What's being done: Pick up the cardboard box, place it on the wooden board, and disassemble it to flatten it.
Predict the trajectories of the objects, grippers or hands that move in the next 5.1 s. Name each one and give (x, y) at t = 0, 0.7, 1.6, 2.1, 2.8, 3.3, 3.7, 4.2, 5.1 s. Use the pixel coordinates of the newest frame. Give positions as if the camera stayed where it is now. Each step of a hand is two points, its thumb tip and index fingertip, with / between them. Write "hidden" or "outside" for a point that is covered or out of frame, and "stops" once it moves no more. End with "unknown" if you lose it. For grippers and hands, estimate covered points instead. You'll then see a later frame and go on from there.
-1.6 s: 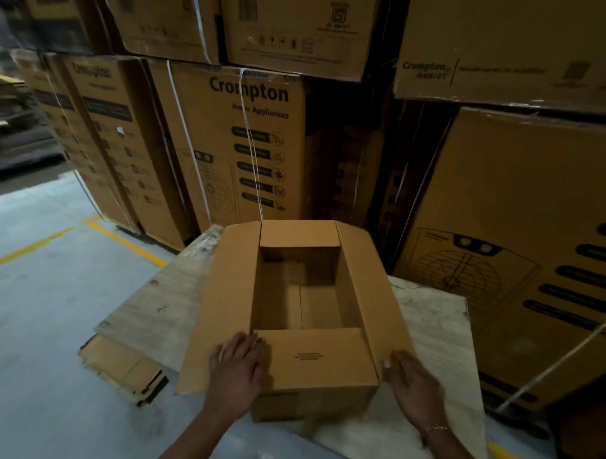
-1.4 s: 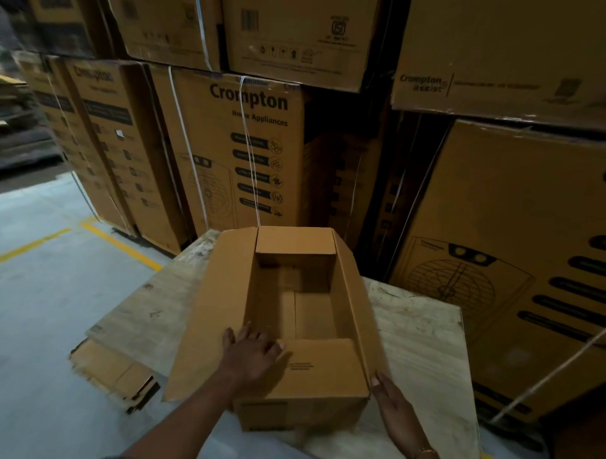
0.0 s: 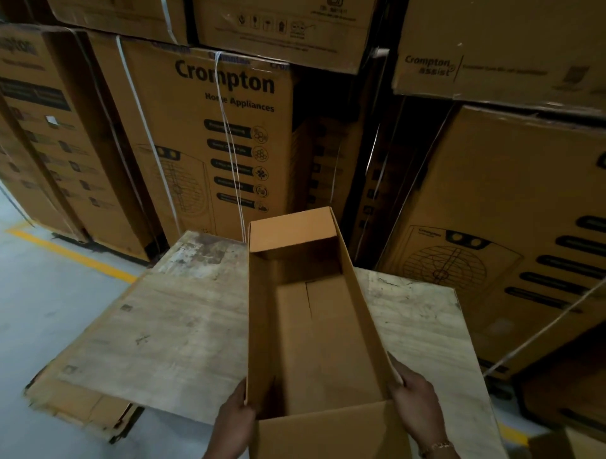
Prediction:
brown Crompton cardboard box: (317, 336) (308, 332) (310, 307) (303, 309) (323, 321) (286, 299) (343, 292) (319, 318) (326, 322)
left hand: (267, 394)/(261, 375) (262, 310)/(244, 279) (259, 314)/(247, 282) (258, 330)/(245, 298) (277, 388)/(267, 383) (256, 338)/(256, 336) (311, 300)/(314, 313) (210, 353)/(235, 366) (313, 393)/(310, 315)
right hand: (389, 382)/(378, 351) (339, 346)/(353, 312) (331, 246)/(331, 228) (352, 351)/(358, 317) (313, 354)/(329, 317) (302, 329)/(314, 300) (376, 337)/(382, 329) (297, 372)/(302, 328) (366, 331)/(362, 306)

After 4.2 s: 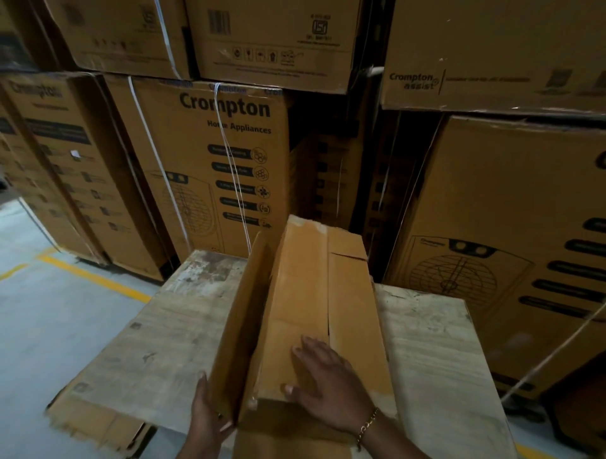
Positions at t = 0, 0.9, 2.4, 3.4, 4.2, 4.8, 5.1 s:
brown Crompton cardboard box: (312, 331) (320, 335) (322, 337) (246, 319) (240, 344) (250, 372) (260, 385)
left hand: (205, 368)/(232, 381) (307, 409)/(305, 328) (317, 395)/(264, 349) (163, 302)/(170, 332) outside/(252, 395) outside/(185, 449) outside
right hand: (287, 385)/(294, 342) (357, 342)/(356, 318) (419, 360)/(429, 348) (360, 366)/(372, 347) (322, 411)/(333, 387) outside/(256, 451) outside

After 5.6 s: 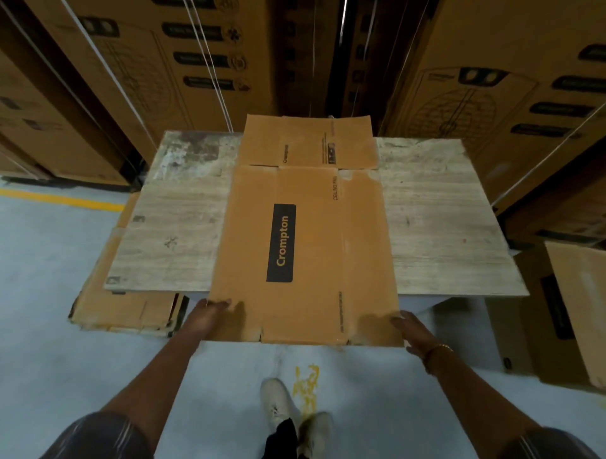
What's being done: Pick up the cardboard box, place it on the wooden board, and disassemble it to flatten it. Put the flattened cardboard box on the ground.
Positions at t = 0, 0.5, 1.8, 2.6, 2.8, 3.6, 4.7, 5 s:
brown Crompton cardboard box: (305, 237) (304, 238) outside (113, 263) (128, 266) (122, 208) stops
left hand: (232, 301)/(219, 305) (217, 274)/(220, 278) outside (36, 274)/(38, 282) (59, 281)/(60, 286) outside/(11, 232) (116, 239)/(145, 206) (220, 270)/(256, 236)
right hand: (391, 322)/(391, 321) (374, 288)/(380, 288) (34, 274)/(47, 274) (120, 281)/(135, 278) (138, 290)/(148, 286) (62, 261)/(86, 249) (152, 291)/(201, 279) (262, 319)/(310, 310)

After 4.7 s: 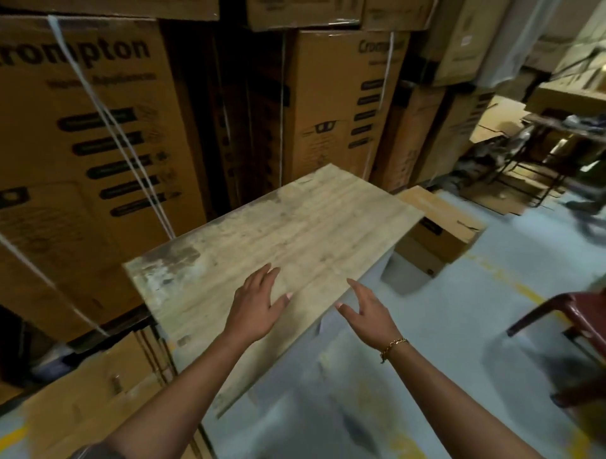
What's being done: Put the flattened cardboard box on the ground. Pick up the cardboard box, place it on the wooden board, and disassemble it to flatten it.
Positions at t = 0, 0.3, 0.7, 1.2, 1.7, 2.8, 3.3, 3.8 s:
brown cardboard box with torn tape mark: (438, 222) (438, 222) (438, 222) (438, 222) (438, 222) (437, 217) (460, 188) (445, 149)
left hand: (290, 291)/(278, 266) (363, 256)/(349, 238) (413, 211)/(403, 200) (471, 184)/(460, 178) (481, 176)/(469, 173) (460, 227)/(450, 238) (481, 179)/(466, 191) (497, 145)/(476, 158)
right hand: (338, 301)/(349, 278) (396, 267)/(403, 251) (443, 222)/(449, 214) (499, 195)/(501, 191) (507, 178)/(504, 177) (472, 215)/(472, 223) (491, 181)/(484, 185) (502, 132)/(477, 139)

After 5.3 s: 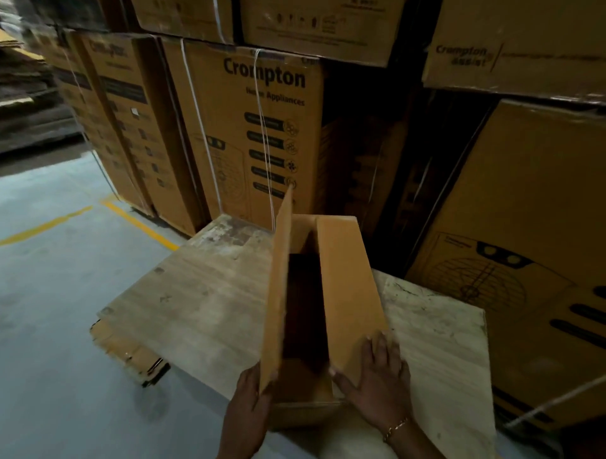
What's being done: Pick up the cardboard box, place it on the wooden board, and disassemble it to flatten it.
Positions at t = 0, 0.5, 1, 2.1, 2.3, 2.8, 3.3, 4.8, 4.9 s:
brown cardboard box with torn tape mark: (320, 317) (307, 321) (320, 327) (321, 330) (321, 334) (315, 330) (297, 314) (311, 286) (311, 286)
left hand: (281, 374)/(258, 354) (236, 373)/(185, 399) (290, 361)/(270, 331) (321, 341)/(309, 339) (317, 361)/(310, 392) (275, 427)/(267, 398) (268, 330)/(255, 289) (276, 264)/(267, 234) (276, 263)/(266, 235)
right hand: (334, 365)/(369, 333) (387, 340)/(392, 301) (391, 360)/(385, 364) (419, 390)/(409, 394) (428, 390)/(418, 393) (354, 393)/(376, 364) (349, 340)/(364, 315) (327, 233)/(333, 221) (331, 237)/(335, 222)

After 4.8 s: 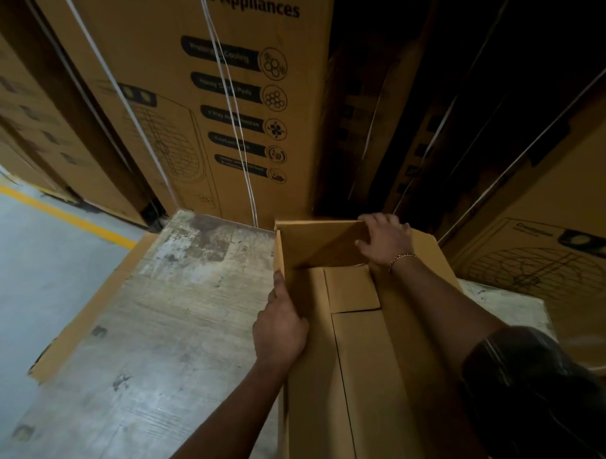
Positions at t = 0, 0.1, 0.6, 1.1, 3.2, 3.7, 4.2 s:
brown cardboard box with torn tape mark: (355, 336) (354, 335) (369, 382) outside (301, 452) outside (317, 444)
left hand: (296, 314)/(272, 267) (296, 313)/(271, 268) (297, 321)/(272, 287) outside (185, 448)/outside (223, 437)/outside (192, 458)/(197, 449)
right hand: (357, 241)/(360, 218) (362, 246)/(363, 219) (436, 392)/(444, 342) outside outside outside outside/(278, 456)

